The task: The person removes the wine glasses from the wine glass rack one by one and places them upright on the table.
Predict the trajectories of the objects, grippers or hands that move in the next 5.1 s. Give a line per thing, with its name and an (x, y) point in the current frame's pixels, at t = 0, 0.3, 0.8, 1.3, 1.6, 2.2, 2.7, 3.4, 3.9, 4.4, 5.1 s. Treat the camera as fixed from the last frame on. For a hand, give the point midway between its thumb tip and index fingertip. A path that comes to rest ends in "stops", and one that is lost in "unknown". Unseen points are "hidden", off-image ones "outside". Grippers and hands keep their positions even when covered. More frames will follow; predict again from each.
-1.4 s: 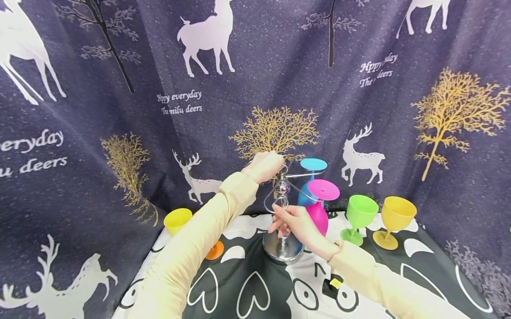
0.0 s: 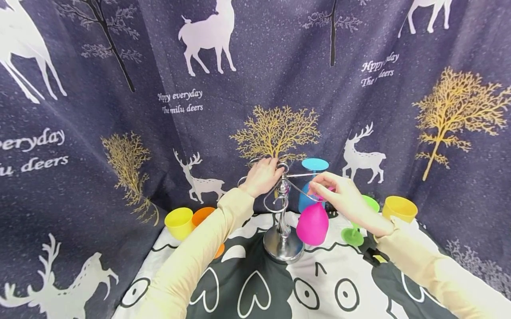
pink plastic wine glass: (314, 217) (314, 217) (315, 217) (314, 217) (314, 218) (315, 217) (316, 216) (309, 218) (302, 213) (301, 207) (309, 202)
right hand: (310, 187) (312, 184) (307, 187) (310, 195) (307, 193) (305, 187) (307, 184) (298, 186) (290, 180) (289, 174) (300, 168)

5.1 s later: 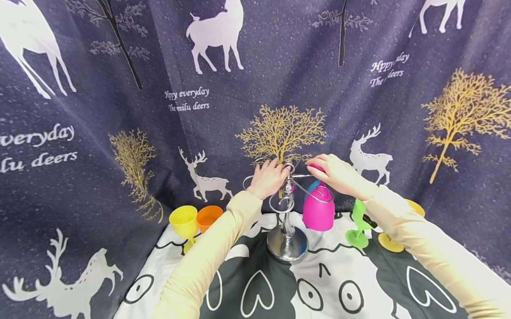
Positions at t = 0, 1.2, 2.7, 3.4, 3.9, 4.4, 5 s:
pink plastic wine glass: (319, 203) (337, 215) (332, 235) (328, 242) stops
left hand: (286, 168) (286, 168) (307, 191) (324, 228) (327, 260) (333, 272) (333, 266)
right hand: (307, 168) (333, 178) (352, 192) (348, 205) (342, 213) (341, 218) (338, 226)

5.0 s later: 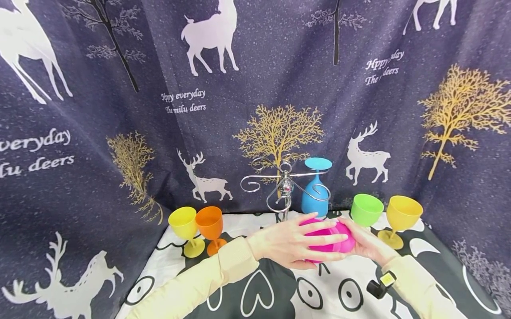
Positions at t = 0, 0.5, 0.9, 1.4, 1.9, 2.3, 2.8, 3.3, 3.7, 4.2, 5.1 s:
pink plastic wine glass: (327, 238) (325, 239) (322, 241) (310, 245) (292, 251) (279, 253) (257, 256) (234, 256) (220, 253) (203, 250) (178, 256)
left hand: (329, 264) (327, 265) (325, 265) (314, 267) (298, 270) (284, 270) (264, 268) (245, 264) (230, 258) (213, 250) (188, 247)
right hand: (335, 224) (332, 226) (330, 226) (333, 214) (334, 197) (328, 189) (319, 187) (306, 195) (298, 196) stops

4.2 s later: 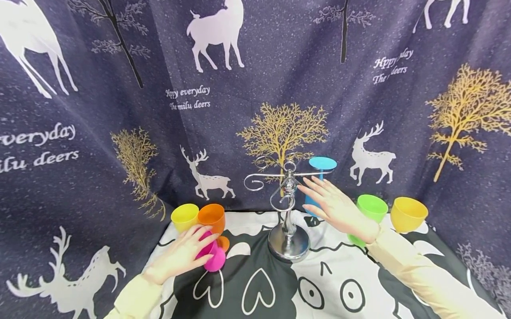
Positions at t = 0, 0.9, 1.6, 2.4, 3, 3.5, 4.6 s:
pink plastic wine glass: (208, 250) (182, 255) (181, 254) (174, 250) stops
left hand: (216, 248) (191, 244) (185, 237) (187, 233) (203, 217) (223, 200) (277, 168)

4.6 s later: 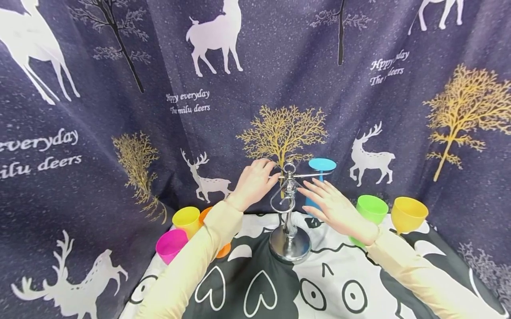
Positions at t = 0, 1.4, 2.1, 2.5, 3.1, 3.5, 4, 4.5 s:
right hand: (302, 199) (302, 199) (312, 170) (311, 162) (306, 164) (308, 168) (308, 164) (308, 157)

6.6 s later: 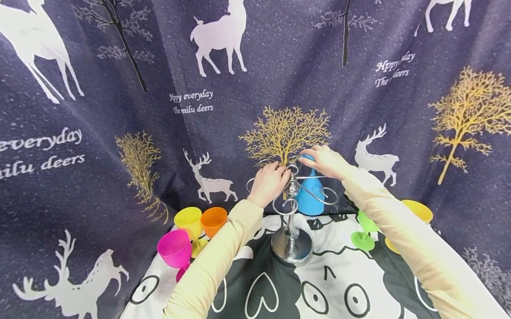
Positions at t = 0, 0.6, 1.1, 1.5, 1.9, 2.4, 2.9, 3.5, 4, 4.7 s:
blue plastic wine glass: (311, 191) (320, 185) (329, 190) (334, 196) (339, 202) (340, 216) (336, 230) (326, 242) (320, 247) (314, 251)
right hand: (301, 157) (313, 153) (324, 157) (331, 162) (342, 168) (346, 182) (349, 193) (347, 206) (341, 215) (330, 225)

